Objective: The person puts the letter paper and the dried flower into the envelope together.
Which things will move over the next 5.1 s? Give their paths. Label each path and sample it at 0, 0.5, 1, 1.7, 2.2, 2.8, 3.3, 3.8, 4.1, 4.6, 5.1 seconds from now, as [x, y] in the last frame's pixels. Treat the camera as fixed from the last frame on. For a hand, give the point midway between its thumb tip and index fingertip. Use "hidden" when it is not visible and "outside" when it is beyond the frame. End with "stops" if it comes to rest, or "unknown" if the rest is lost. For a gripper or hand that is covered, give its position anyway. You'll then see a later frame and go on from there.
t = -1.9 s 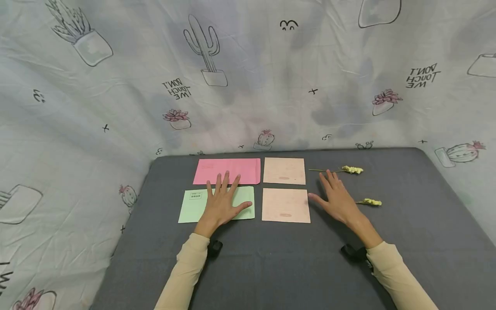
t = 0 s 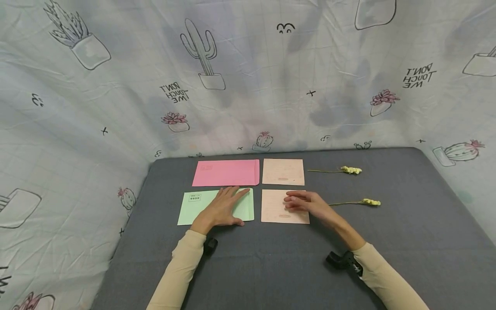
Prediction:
right hand: [288, 198] [273, 201] [255, 209] [247, 209] [249, 209] [279, 204] [298, 198] [298, 197] [301, 194] [304, 191] [299, 190]

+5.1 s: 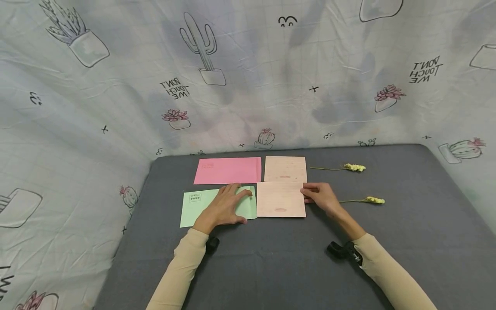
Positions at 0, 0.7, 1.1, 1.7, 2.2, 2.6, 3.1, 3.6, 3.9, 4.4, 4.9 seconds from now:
peach letter paper: [281, 199] [274, 202] [269, 202] [265, 202] [259, 203] [253, 202] [248, 200] [241, 200] [235, 202] stops
right hand: [301, 188] [293, 191] [287, 191] [284, 190] [279, 193] [275, 195] [271, 193] [265, 194] [260, 197] [255, 198] [256, 196]

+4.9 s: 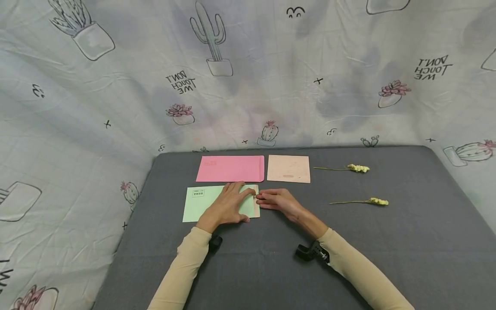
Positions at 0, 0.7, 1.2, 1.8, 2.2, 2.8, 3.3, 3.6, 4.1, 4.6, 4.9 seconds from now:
yellow dried flower: [369, 201] [369, 201] [369, 201] [369, 203] [367, 201] [346, 197] [329, 193] [320, 192] [306, 192] [295, 195] [289, 197]
right hand: [258, 195] [281, 190] [349, 191] [377, 204] [373, 200] [352, 197] [336, 190] [326, 189] [311, 189] [299, 191] [293, 193]

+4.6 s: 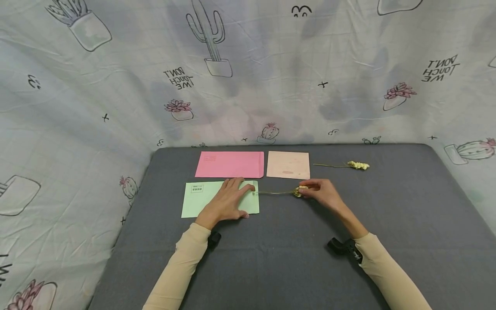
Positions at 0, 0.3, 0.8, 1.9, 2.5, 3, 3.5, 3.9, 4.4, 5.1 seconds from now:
yellow dried flower: [294, 193] [287, 195] [279, 195] [264, 198] [252, 199] [248, 200] [247, 200] hidden hidden hidden
right hand: [298, 189] [292, 190] [286, 191] [273, 191] [260, 193] [254, 193] [259, 192] [253, 193] [250, 192] [261, 185]

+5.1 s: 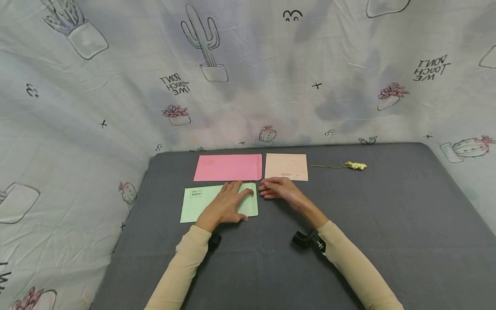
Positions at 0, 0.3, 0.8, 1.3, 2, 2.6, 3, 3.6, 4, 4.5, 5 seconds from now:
left hand: [249, 208] [251, 214] [255, 199] [249, 170] [255, 167] [254, 169] stops
right hand: [261, 184] [264, 180] [264, 168] [262, 163] [257, 165] [259, 166] [282, 160] [300, 161] [302, 156] [307, 155] [307, 152]

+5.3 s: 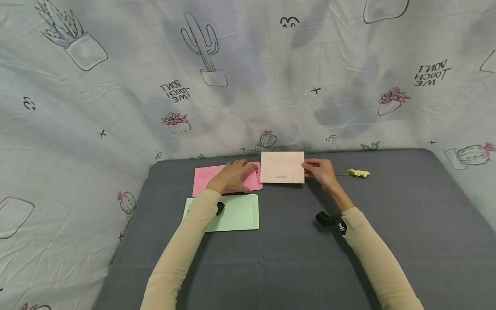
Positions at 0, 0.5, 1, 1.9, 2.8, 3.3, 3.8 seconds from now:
peach letter paper: [282, 167] [277, 175] [277, 170] [275, 170] [266, 171] [256, 170] [252, 171]
right hand: [302, 163] [295, 169] [294, 165] [290, 165] [282, 169] [273, 170] [268, 171]

